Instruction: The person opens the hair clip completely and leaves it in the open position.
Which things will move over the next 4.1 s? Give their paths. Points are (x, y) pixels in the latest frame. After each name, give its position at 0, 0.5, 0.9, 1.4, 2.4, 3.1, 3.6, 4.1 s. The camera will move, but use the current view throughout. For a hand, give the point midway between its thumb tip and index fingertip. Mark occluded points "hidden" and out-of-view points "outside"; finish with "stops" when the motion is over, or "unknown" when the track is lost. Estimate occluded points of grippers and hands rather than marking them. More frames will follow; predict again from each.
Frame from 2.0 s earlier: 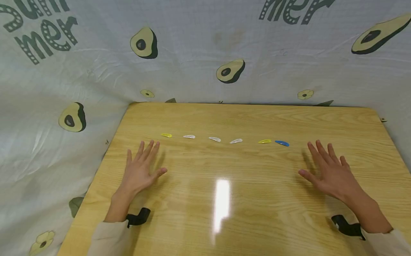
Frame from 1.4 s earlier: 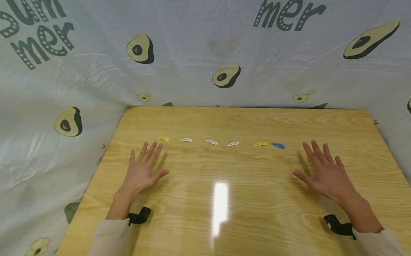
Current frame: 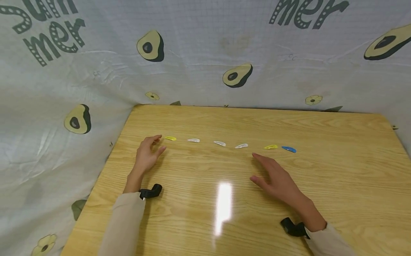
yellow hair clip: (171, 138) (171, 138) (171, 138) (171, 141) (194, 156) (213, 166) (225, 169) (235, 172)
left hand: (161, 141) (164, 139) (166, 138) (165, 143) (188, 156) (206, 164) (216, 169) (226, 173)
right hand: (250, 166) (235, 166) (224, 169) (216, 164) (205, 158) (211, 166) (224, 170) (235, 172)

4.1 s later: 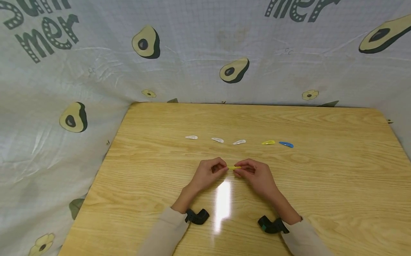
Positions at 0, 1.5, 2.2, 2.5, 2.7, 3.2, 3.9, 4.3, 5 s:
yellow hair clip: (233, 168) (235, 171) (235, 171) (235, 172) (235, 172) (236, 173) (235, 169) (227, 165) (207, 160)
left hand: (224, 169) (228, 173) (227, 174) (227, 175) (227, 175) (227, 175) (227, 171) (220, 166) (200, 160)
right hand: (233, 168) (235, 172) (235, 172) (236, 172) (235, 172) (235, 172) (235, 171) (228, 168) (209, 161)

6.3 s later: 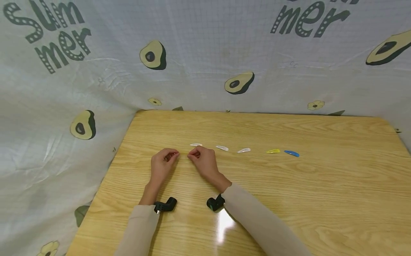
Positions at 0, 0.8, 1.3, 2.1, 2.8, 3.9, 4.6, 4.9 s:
white hair clip: (196, 144) (196, 144) (196, 144) (196, 144) (196, 145) (197, 150) (204, 159) (209, 164)
left hand: (176, 153) (172, 149) (170, 148) (170, 147) (176, 149) (185, 149) (198, 158) (203, 162)
right hand: (186, 155) (181, 151) (181, 150) (187, 147) (196, 145) (198, 151) (206, 161) (210, 165)

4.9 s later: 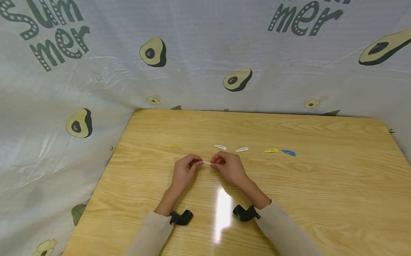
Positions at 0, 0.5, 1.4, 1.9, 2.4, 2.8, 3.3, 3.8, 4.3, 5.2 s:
white hair clip: (207, 163) (217, 170) (236, 186) (240, 187) (241, 186) (239, 187) (239, 187) (239, 186) (239, 187) (236, 182)
left hand: (200, 161) (210, 169) (229, 184) (232, 186) (232, 188) (232, 190) (231, 189) (230, 188) (232, 190) (229, 182)
right hand: (208, 164) (220, 172) (238, 186) (240, 187) (242, 187) (242, 189) (242, 189) (241, 189) (242, 188) (238, 184)

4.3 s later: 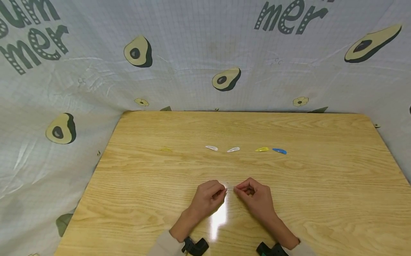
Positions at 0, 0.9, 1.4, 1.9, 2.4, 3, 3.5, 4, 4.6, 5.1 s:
white hair clip: (231, 188) (226, 183) (220, 178) (209, 169) (202, 163) (193, 158) (189, 154) (186, 152) stops
left hand: (223, 191) (220, 184) (212, 179) (202, 170) (194, 164) (186, 157) (182, 155) (179, 153) stops
right hand: (233, 189) (229, 185) (223, 180) (211, 171) (204, 163) (196, 158) (193, 155) (190, 153) stops

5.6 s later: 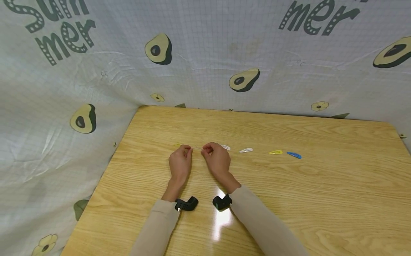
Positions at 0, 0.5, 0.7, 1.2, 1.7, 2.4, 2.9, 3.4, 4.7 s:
white hair clip: (226, 147) (226, 147) (226, 147) (226, 147) (226, 147) (224, 146) (222, 149) (224, 154) (245, 176)
left hand: (189, 149) (191, 148) (196, 148) (209, 149) (217, 148) (216, 147) (217, 146) (217, 151) (237, 175)
right hand: (200, 150) (202, 149) (206, 147) (219, 144) (225, 148) (224, 147) (223, 152) (224, 157) (246, 176)

